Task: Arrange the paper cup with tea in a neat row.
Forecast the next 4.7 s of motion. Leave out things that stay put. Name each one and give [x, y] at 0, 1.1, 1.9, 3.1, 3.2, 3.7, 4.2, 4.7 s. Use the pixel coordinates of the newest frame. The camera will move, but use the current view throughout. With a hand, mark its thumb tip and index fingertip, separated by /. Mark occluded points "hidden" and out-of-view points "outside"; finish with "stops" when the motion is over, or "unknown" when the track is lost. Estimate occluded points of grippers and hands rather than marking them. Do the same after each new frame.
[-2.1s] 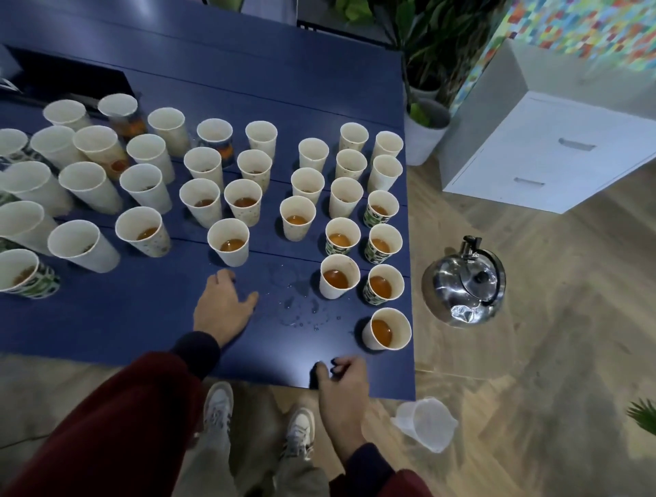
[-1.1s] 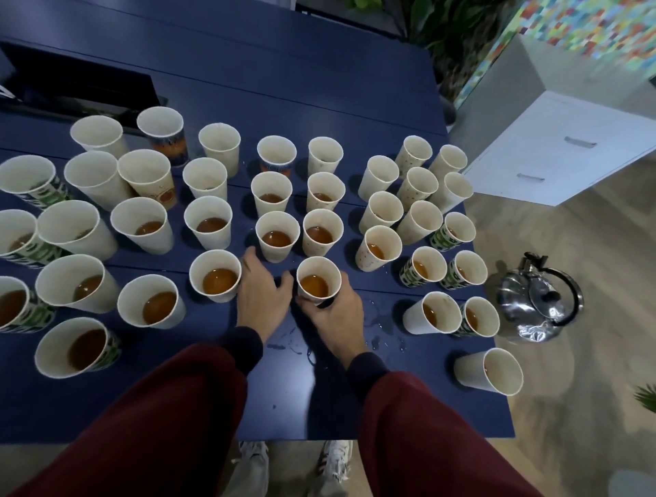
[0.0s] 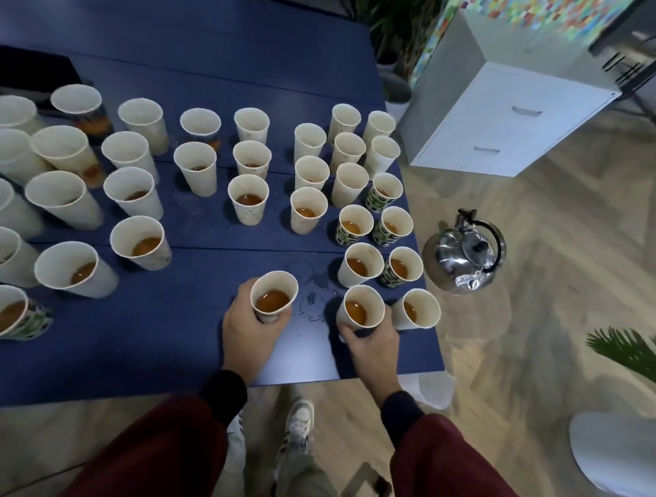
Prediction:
white paper cup with tea: [274, 295] [307, 312] stops
white paper cup with tea: [140, 242] [140, 242] [140, 242] [181, 232] [189, 228] [239, 228] [232, 214] [234, 217]
white paper cup with tea: [248, 198] [248, 198] [248, 198] [242, 200] [243, 204] [303, 256] [306, 262] [306, 262]
left hand: [290, 309]/[268, 283] [325, 335]/[305, 297] [211, 267]/[201, 241] [187, 246]/[177, 216] [194, 243]/[186, 213] [247, 242]/[239, 215] [243, 226]/[229, 197] [288, 164]/[270, 149]
right hand: [339, 321]/[361, 309] [341, 330]/[361, 306] [334, 286]/[350, 285] [222, 199]/[249, 177] [223, 204]/[250, 182] [286, 260]/[304, 231] [296, 214]/[320, 196] [317, 145]/[320, 128]

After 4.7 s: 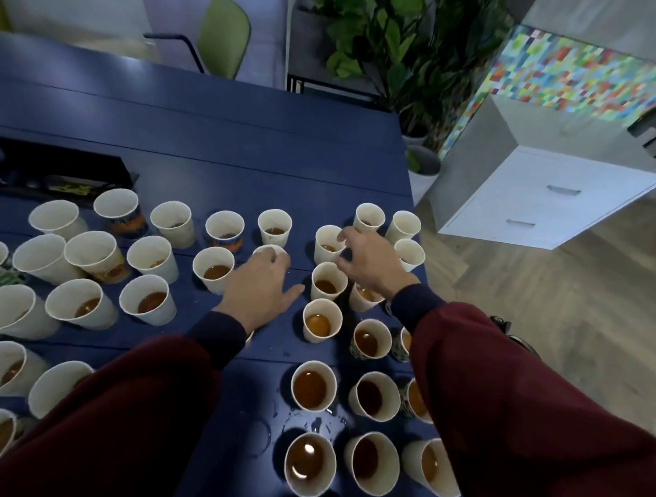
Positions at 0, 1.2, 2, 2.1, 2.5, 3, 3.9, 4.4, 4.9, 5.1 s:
white paper cup with tea: [329, 243] [321, 217] [326, 215] stops
white paper cup with tea: [328, 281] [328, 281] [321, 271] [321, 256] [318, 247] [320, 243] [328, 244] [334, 242] [327, 245] [327, 245]
white paper cup with tea: [322, 320] [322, 320] [322, 320] [322, 320] [322, 320] [322, 320] [320, 288] [324, 287] [319, 282] [320, 280]
white paper cup with tea: [270, 255] [270, 255] [277, 254] [277, 251] [275, 245] [273, 241] [272, 224] [272, 224] [272, 224] [271, 237]
left hand: [304, 283]/[287, 264] [314, 257]/[312, 269] [283, 266]/[282, 241] [283, 263]/[283, 240] [284, 264]/[282, 239] [284, 264]/[280, 239] [335, 250]/[315, 230] [334, 252]/[331, 230] [305, 235]/[296, 231] [291, 251]/[279, 244]
right hand: [337, 258]/[341, 239] [304, 216]/[326, 201] [311, 280]/[322, 254] [312, 263]/[325, 241] [306, 250]/[323, 231] [296, 290]/[324, 260] [309, 292]/[325, 262] [312, 290]/[328, 264] [307, 283]/[324, 261] [299, 290]/[324, 260]

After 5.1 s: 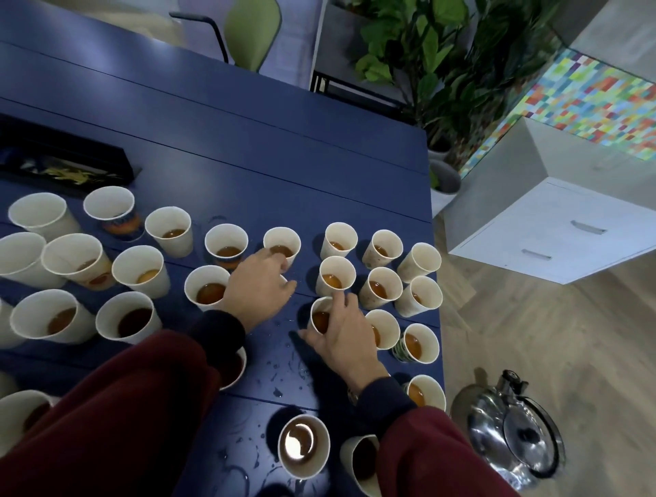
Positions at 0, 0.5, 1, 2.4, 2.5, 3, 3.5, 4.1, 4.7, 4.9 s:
white paper cup with tea: [273, 295] [268, 315] [314, 395] [314, 380] stops
white paper cup with tea: [282, 245] [282, 245] [282, 245] [282, 245] [282, 245] [272, 250] [279, 248] [285, 228] [285, 228] [296, 228]
blue and orange paper cup: [226, 245] [226, 245] [226, 245] [226, 245] [226, 245] [226, 245] [243, 247] [243, 245] hidden hidden
left hand: [295, 282]/[282, 272] [281, 314]/[277, 275] [321, 385]/[321, 346] [173, 341]/[165, 335] [158, 320]/[151, 315] [193, 247]/[191, 229] [231, 254]/[231, 224] [232, 249]/[230, 225] [269, 240]/[258, 207] [290, 244]/[296, 201]
right hand: [299, 329]/[330, 296] [346, 361]/[372, 339] [354, 413]/[375, 389] [247, 373]/[268, 342] [239, 351]/[262, 324] [240, 275]/[267, 251] [263, 255]/[284, 227] [291, 229]/[321, 200] [329, 238]/[340, 220] [318, 233]/[339, 217]

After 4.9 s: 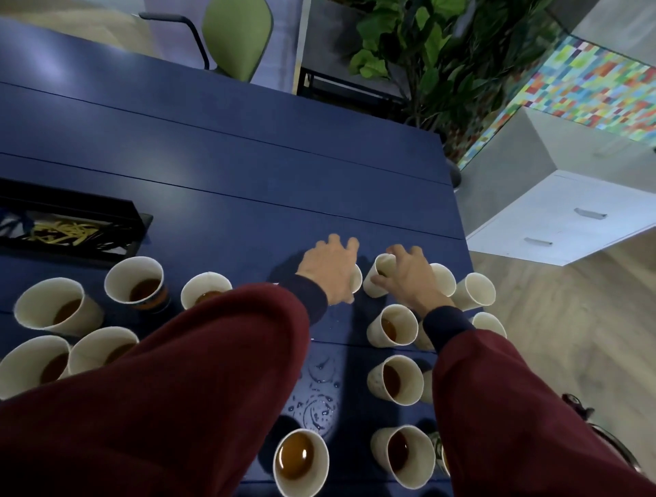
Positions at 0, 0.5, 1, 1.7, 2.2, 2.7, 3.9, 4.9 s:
blue and orange paper cup: hidden hidden [282, 307] [282, 307] [282, 307] [274, 302] [331, 313] [339, 318]
white paper cup with tea: [272, 366] [272, 366] [272, 366] [272, 366] [272, 366] [272, 366] [272, 366] [333, 369]
white paper cup with tea: [206, 291] [206, 291] [206, 291] [206, 291] [206, 291] [221, 293] [226, 289] [238, 303]
left hand: [350, 300]/[348, 249] [351, 280]/[353, 256] [335, 275]/[319, 247] [219, 399]/[199, 391] [184, 355]/[176, 326] [222, 315]/[211, 272] [227, 306]/[224, 275] [236, 325]/[234, 291]
right hand: [370, 279]/[387, 256] [373, 287]/[390, 258] [374, 283]/[397, 255] [254, 421]/[293, 374] [257, 363]/[293, 330] [252, 322]/[275, 282] [289, 318]/[332, 288] [319, 381]/[337, 350]

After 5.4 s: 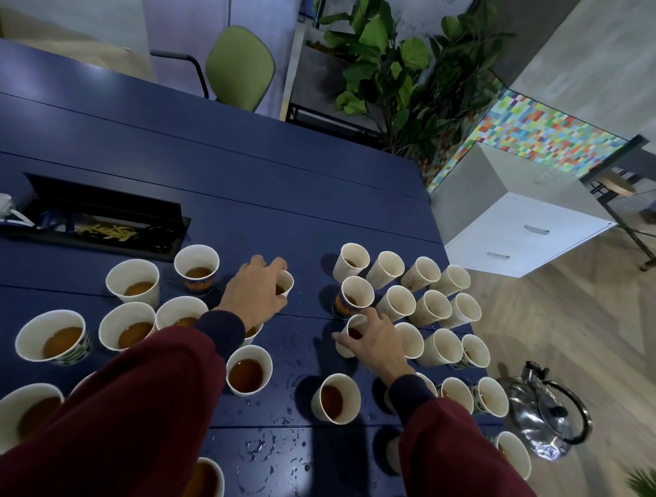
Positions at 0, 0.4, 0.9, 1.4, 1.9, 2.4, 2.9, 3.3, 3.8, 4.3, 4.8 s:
white paper cup with tea: [336, 399] [336, 399] [350, 396] [364, 383] [362, 382] [367, 386] stops
white paper cup with tea: [280, 283] [300, 288] [319, 342] [310, 390] [308, 398] [314, 407] [331, 460] [362, 461] [373, 457] stops
white paper cup with tea: [204, 478] [204, 478] [204, 478] [204, 478] [204, 478] [204, 478] [204, 478] [204, 478] [205, 489] [209, 494] outside
left hand: [285, 294]/[284, 268] [302, 298]/[300, 274] [321, 352]/[319, 328] [316, 401]/[312, 368] [323, 418]/[319, 366] [323, 425]/[322, 387] [340, 492]/[344, 446] [359, 483]/[342, 423] [244, 496]/[219, 444] outside/[218, 457] outside/[310, 483]
right hand: [333, 332]/[357, 321] [335, 349]/[367, 336] [337, 407]/[352, 378] [353, 389]/[374, 369] [342, 399]/[370, 362] [321, 452]/[349, 406] [299, 491]/[323, 444] [341, 478]/[364, 460] [347, 466]/[375, 448] [348, 472]/[377, 452] outside

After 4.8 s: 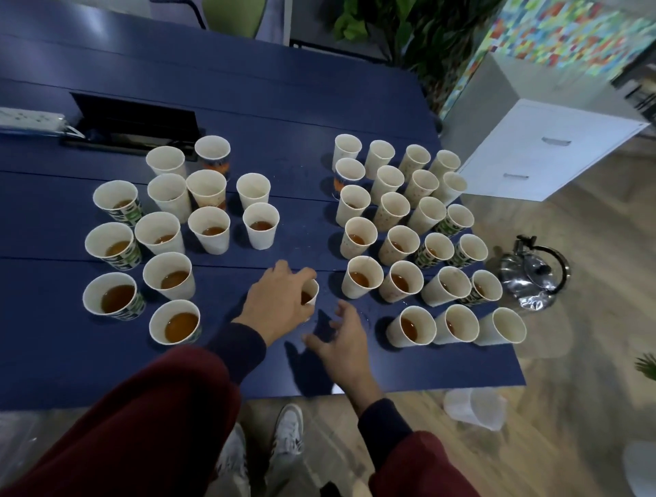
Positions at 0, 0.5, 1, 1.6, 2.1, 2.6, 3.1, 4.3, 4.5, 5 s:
white paper cup with tea: [304, 292] [344, 306] [362, 319] [354, 326] [354, 326] hidden hidden hidden hidden hidden
white paper cup with tea: [260, 224] [260, 224] [260, 224] [260, 224] [260, 224] [259, 224] [283, 217] [302, 146] [303, 143] [305, 131]
white paper cup with tea: [253, 190] [253, 190] [253, 190] [253, 190] [253, 190] [255, 190] [261, 199] [271, 179] [271, 180] [274, 171]
left hand: [312, 301]/[310, 275] [349, 315]/[349, 289] [332, 295]/[327, 272] [288, 276]/[281, 261] [226, 221]/[219, 218] [235, 197]/[253, 171] [260, 201]/[267, 179] [270, 174]/[273, 156] [270, 175]/[273, 156] [276, 165]/[271, 151]
right hand: [303, 334]/[337, 300] [321, 327]/[344, 288] [352, 322]/[372, 307] [350, 306]/[391, 291] [275, 231]/[302, 214] [241, 228]/[270, 209] [280, 213]/[294, 202] [291, 147]/[303, 132] [297, 144]/[306, 132] [281, 179]/[283, 146]

